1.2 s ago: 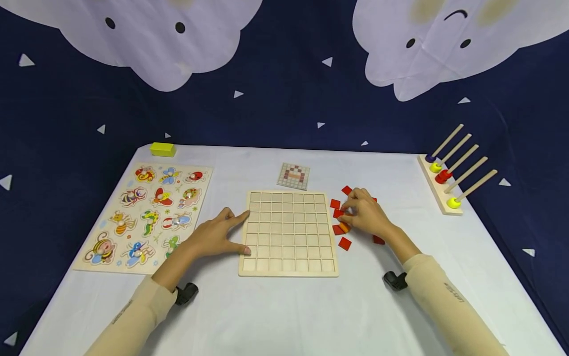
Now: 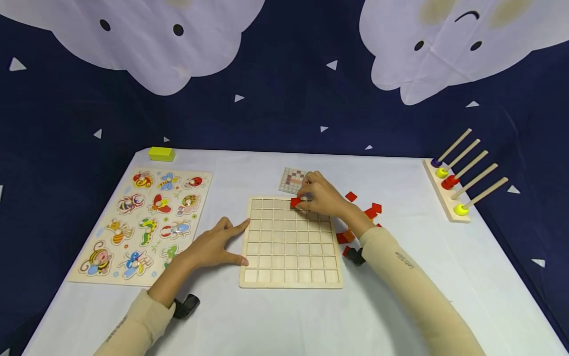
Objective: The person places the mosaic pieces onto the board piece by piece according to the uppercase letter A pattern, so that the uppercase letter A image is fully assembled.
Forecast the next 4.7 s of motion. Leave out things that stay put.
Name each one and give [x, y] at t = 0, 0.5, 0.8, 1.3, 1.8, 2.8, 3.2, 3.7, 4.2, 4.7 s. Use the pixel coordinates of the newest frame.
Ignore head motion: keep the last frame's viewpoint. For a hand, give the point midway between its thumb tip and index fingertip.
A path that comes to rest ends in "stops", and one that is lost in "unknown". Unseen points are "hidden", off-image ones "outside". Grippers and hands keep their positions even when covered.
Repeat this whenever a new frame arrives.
red square mosaic tile: hidden hidden hidden [338, 210] [337, 208] [279, 212] stops
right hand: [298, 204] [293, 208] [297, 201] [340, 212] [340, 211] [281, 215] [280, 217] [298, 198] [351, 196] [345, 196]

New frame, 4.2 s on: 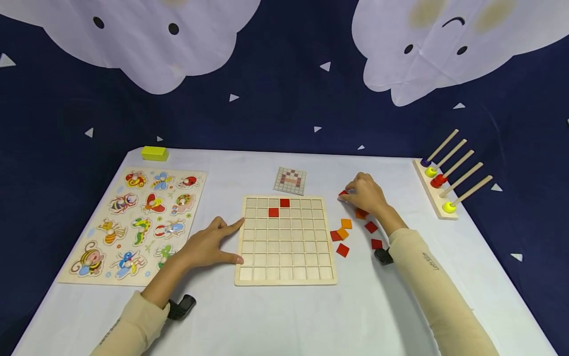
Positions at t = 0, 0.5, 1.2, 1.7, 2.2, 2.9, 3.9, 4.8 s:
red square mosaic tile: [343, 194] [338, 193] [292, 203] [263, 219] stops
red square mosaic tile: [364, 210] [364, 210] [364, 210] [364, 210] [364, 210] hidden [361, 210] [295, 217]
right hand: [345, 195] [339, 195] [292, 204] [263, 222] [260, 226] [330, 212] [366, 212] [297, 219]

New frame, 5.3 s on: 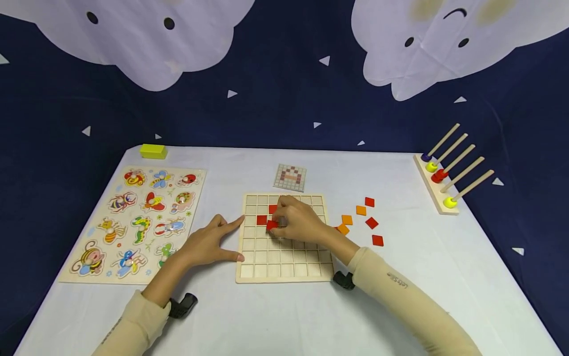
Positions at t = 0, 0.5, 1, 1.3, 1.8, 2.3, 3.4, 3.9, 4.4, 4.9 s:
red square mosaic tile: [271, 225] [262, 230] stops
red square mosaic tile: [369, 202] [369, 202] [369, 202] [369, 202] [369, 201] [369, 201] [347, 207] [308, 220] [275, 234] [261, 242]
right hand: [274, 228] [264, 232] [263, 234] [281, 218] [349, 203] [371, 201] [349, 209] [308, 223] [276, 238] [262, 245]

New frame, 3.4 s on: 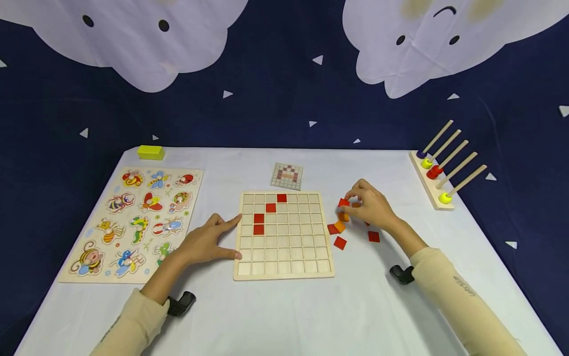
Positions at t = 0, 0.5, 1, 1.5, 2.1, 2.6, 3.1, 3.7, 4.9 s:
red square mosaic tile: [343, 204] [304, 217] [272, 232] [258, 240] stops
red square mosaic tile: [333, 228] [333, 228] [333, 228] [333, 228] [333, 228] [333, 229] [334, 229] [323, 218] [292, 208]
right hand: [345, 206] [305, 220] [273, 235] [259, 243] [272, 234] [329, 228] [333, 231] [322, 221] [292, 210]

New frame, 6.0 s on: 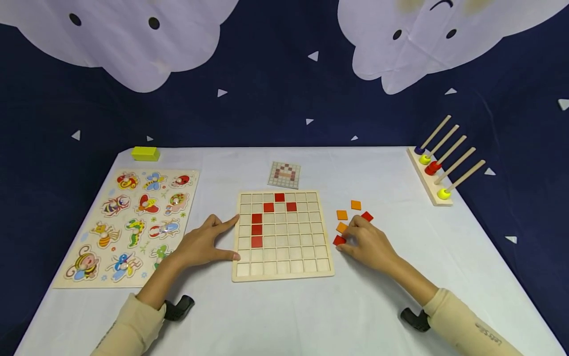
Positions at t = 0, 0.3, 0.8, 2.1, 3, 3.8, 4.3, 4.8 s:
red square mosaic tile: [339, 241] [340, 238] [315, 220] [304, 216] stops
red square mosaic tile: [367, 216] [367, 216] [367, 216] hidden [354, 215] [304, 226] stops
right hand: [342, 245] [342, 241] [317, 223] [357, 211] [356, 217] [306, 228] [313, 226] [370, 236]

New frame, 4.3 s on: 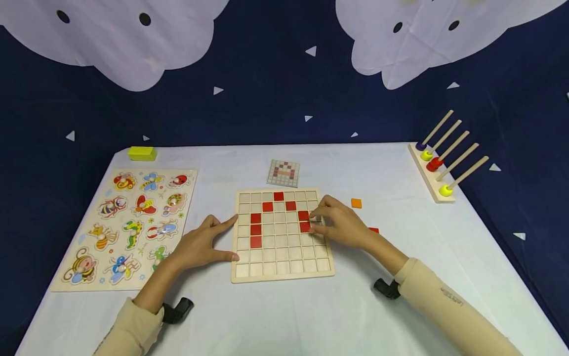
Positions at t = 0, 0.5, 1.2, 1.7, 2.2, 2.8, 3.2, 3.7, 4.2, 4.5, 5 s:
red square mosaic tile: [373, 230] [373, 232] [367, 231] [328, 235] [307, 238] stops
orange square mosaic tile: [342, 213] [342, 213] [342, 213] [342, 213] [342, 213] [342, 213] [342, 214] [342, 213] [331, 212] [306, 216] [274, 230]
right hand: [312, 226] [370, 235] [368, 236] [330, 239] [307, 242] [309, 235] [343, 214] [346, 216] [335, 215] [310, 219] [277, 232]

